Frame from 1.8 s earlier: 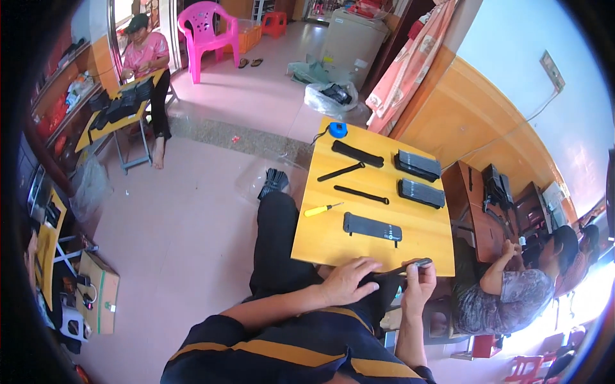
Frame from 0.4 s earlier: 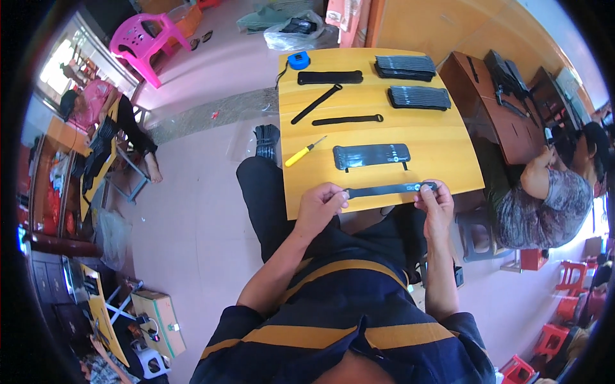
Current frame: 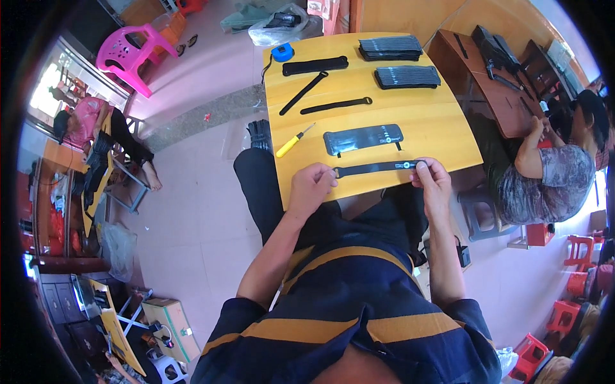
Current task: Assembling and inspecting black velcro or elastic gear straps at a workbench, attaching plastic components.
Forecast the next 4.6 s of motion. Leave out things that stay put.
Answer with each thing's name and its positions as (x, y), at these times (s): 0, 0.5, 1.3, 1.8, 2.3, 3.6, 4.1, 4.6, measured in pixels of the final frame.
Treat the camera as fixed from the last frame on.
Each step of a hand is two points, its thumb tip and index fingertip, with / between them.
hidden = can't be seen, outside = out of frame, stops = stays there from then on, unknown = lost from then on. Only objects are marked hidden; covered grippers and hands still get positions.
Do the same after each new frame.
black velcro strap with buckle: (379, 167) (376, 168) (370, 153) stops
left hand: (332, 174)/(334, 176) (330, 172)/(331, 176) (327, 161)/(325, 165) stops
right hand: (421, 163)/(415, 162) (419, 163)/(416, 161) (408, 143)/(407, 142) (408, 146)/(407, 145) (404, 150)/(403, 149) (407, 145)/(406, 146) stops

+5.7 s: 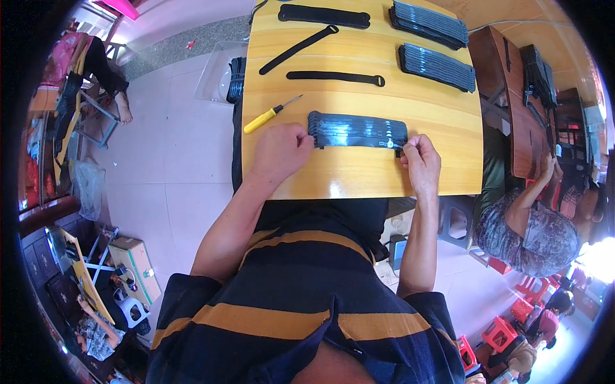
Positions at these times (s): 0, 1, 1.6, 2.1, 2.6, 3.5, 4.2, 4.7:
black velcro strap with buckle: (360, 141) (335, 144) (336, 141) (343, 141) (397, 220) (358, 168) (357, 148) (356, 151)
left hand: (309, 138)/(301, 143) (315, 143)/(307, 146) (323, 144)/(314, 147) (324, 143)/(320, 144) (409, 277)/(403, 272) (320, 173)/(318, 176) (308, 151)/(305, 158) (306, 152)/(306, 157)
right hand: (408, 143)/(406, 148) (324, 125)/(331, 121) (323, 126)/(330, 121) (324, 129)/(331, 123) (326, 127)/(336, 121) (362, 174)/(371, 179) (398, 145)/(401, 151) (400, 148)/(402, 151)

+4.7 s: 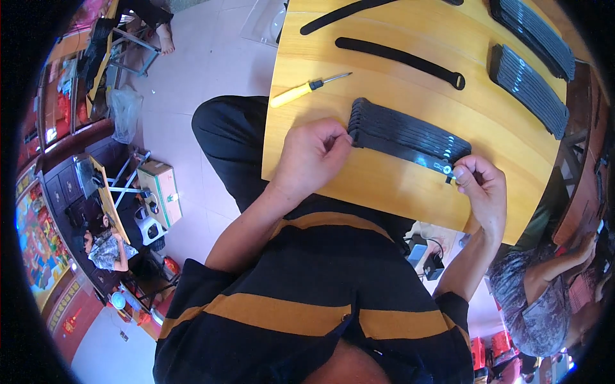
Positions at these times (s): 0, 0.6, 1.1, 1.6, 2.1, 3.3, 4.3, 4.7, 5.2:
black velcro strap with buckle: (404, 154) (403, 153) (403, 151) (404, 149) (402, 147) (406, 141) stops
left hand: (345, 138)/(343, 144) (345, 137)/(341, 145) (344, 136)/(342, 143) (344, 133)/(339, 141) (344, 132)/(335, 140) (392, 98)/(396, 94) (409, 111)/(417, 102) (382, 101)/(389, 93) (392, 111)/(395, 102)
right hand: (455, 167)/(456, 172) (453, 167)/(456, 172) (452, 164)/(454, 170) (451, 161)/(454, 170) (451, 162)/(462, 168) (481, 124)/(482, 92) (463, 106)/(469, 90) (480, 116)/(490, 103) (432, 70)/(435, 59)

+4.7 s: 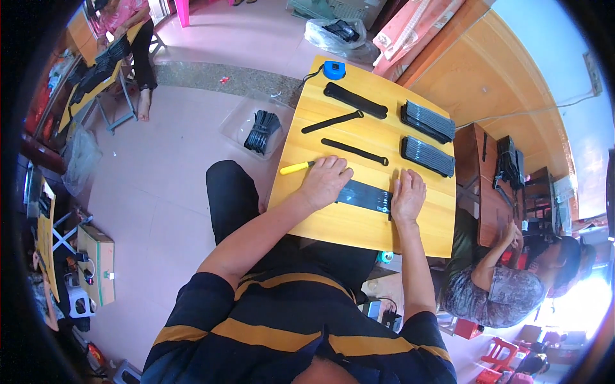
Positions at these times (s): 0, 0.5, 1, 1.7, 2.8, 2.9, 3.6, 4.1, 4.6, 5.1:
black velcro strap with buckle: (355, 151) (350, 152) (382, 135) (369, 208) (362, 213) (363, 210) (364, 203) stops
left hand: (341, 180)/(346, 174) (349, 184)/(351, 178) (350, 184)/(350, 176) (353, 225)/(358, 218) (320, 206)/(319, 210) (323, 203)/(319, 209) stops
right hand: (399, 181)/(404, 171) (367, 161)/(370, 153) (389, 153)/(393, 154) (376, 214)/(382, 195) (389, 226)/(389, 225) (390, 222)/(390, 222) (392, 214)/(391, 213) stops

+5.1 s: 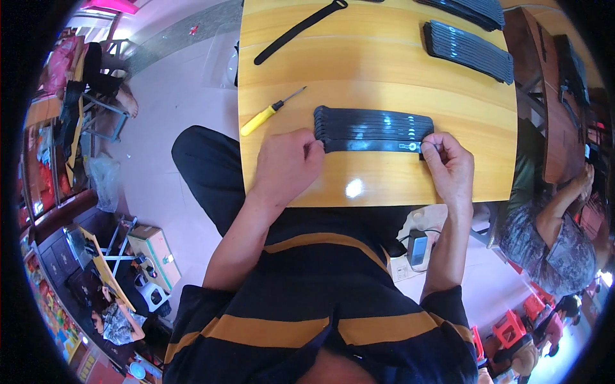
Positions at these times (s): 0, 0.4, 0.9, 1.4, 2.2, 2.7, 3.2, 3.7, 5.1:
black velcro strap with buckle: (298, 29) (298, 29) (298, 29) (298, 29) (298, 29) (298, 29) (298, 29) (298, 29) (328, 29)
left hand: (319, 145)/(312, 153) (318, 142)/(311, 149) (318, 141)/(311, 148) (317, 141)/(308, 147) (350, 108)/(354, 92) (348, 108)/(354, 95) (377, 109)/(387, 93) (311, 92)/(314, 74) (316, 41)/(312, 26)
right hand: (424, 145)/(426, 144) (423, 146)/(426, 146) (421, 144)/(427, 144) (430, 145)/(443, 148) (372, 99)/(370, 70) (446, 106)/(455, 85) (410, 95)/(416, 73) (404, 90)/(412, 76) (435, 97)/(439, 90)

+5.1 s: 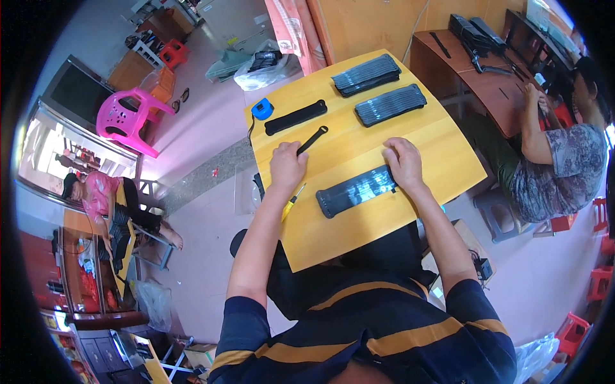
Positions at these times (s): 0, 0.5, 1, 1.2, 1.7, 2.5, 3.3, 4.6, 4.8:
black velcro strap with buckle: (307, 145) (308, 152) (301, 153) (299, 155) (371, 142) (365, 208) stops
left hand: (303, 156)/(297, 147) (314, 151)/(309, 150) (328, 143)/(325, 141) (325, 142)/(322, 141) (362, 146)/(362, 139) (330, 217)/(330, 219) (327, 219)/(325, 223) stops
right hand: (387, 151)/(388, 145) (388, 154)/(388, 149) (388, 152)/(389, 147) (388, 151)/(388, 145) (370, 153)/(364, 145) (398, 202)/(402, 201) (400, 182)/(403, 187) stops

